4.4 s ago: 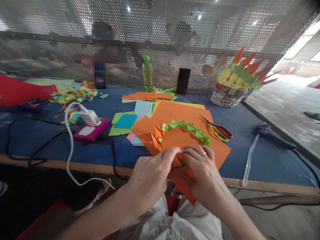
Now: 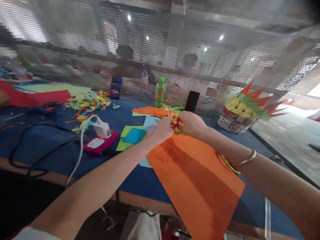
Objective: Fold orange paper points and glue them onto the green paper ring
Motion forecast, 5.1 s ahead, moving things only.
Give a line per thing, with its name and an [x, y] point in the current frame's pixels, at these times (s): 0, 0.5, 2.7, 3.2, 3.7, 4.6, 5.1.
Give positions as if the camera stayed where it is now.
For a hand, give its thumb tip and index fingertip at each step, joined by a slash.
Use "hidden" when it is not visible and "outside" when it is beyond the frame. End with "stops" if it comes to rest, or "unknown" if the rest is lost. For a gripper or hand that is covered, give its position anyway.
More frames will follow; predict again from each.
small orange paper square: hidden hidden hidden [160, 145] [175, 153] [199, 178] [198, 177]
left hand: [180, 124]/[178, 120] [181, 125]/[178, 121] [178, 118]/[177, 123] [164, 149]/[162, 141] [174, 153]/[175, 155] [196, 207]/[200, 172] [196, 196]/[197, 172]

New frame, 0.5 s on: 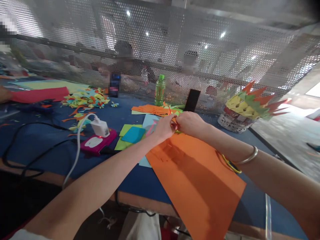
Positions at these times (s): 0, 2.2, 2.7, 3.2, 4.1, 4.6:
small orange paper square: hidden hidden [159, 144] [175, 153] [200, 178] [198, 178]
left hand: [181, 124]/[179, 120] [178, 117]/[178, 122] [163, 148]/[162, 141] [174, 152]/[175, 155] [196, 208]/[200, 172] [196, 197]/[197, 172]

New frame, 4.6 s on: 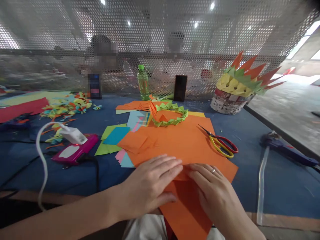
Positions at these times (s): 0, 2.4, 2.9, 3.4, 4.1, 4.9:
left hand: [178, 193]/[181, 166] [171, 167]/[167, 174] [170, 167]/[166, 174] [171, 177]/[181, 180] [168, 183]/[178, 183] [158, 188]/[173, 181]

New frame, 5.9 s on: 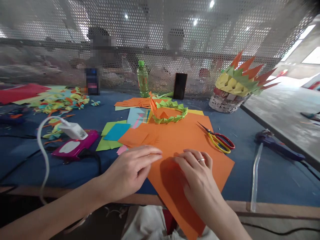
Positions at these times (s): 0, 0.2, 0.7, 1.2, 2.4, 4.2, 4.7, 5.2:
small orange paper square: [169, 162] [169, 164] [172, 169] [178, 167] [182, 154] hidden hidden [180, 151]
left hand: [149, 158]/[163, 158] [156, 161]/[163, 165] [173, 195]/[181, 154] [184, 187]/[191, 151] [176, 173]/[179, 174] unknown
right hand: [193, 177]/[172, 161] [187, 165]/[174, 167] [179, 174]/[169, 174] [188, 172]/[176, 172] [180, 90]/[184, 88] unknown

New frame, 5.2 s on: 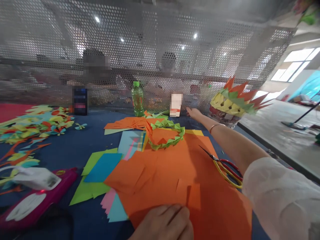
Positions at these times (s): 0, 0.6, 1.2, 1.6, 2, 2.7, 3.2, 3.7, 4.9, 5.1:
small orange paper square: [187, 195] [191, 211] [189, 217] [190, 223] [187, 224] [183, 218] [183, 218] [185, 215] stops
left hand: [184, 220]/[188, 224] outside outside outside outside outside outside outside unknown

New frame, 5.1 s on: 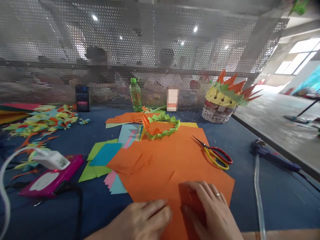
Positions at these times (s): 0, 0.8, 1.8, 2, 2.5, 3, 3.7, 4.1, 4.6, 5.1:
small orange paper square: [175, 192] [178, 193] [181, 200] [182, 198] [187, 188] [187, 188] [185, 195] [183, 194] [180, 203] [182, 203]
right hand: [192, 204]/[186, 188] [195, 202]/[189, 185] [197, 190]/[192, 176] [200, 207]/[193, 202] [210, 202]/[206, 179] [208, 198]/[196, 179] [202, 211]/[188, 209] [203, 206]/[190, 205] [193, 222]/[185, 225] [199, 233]/[192, 233]

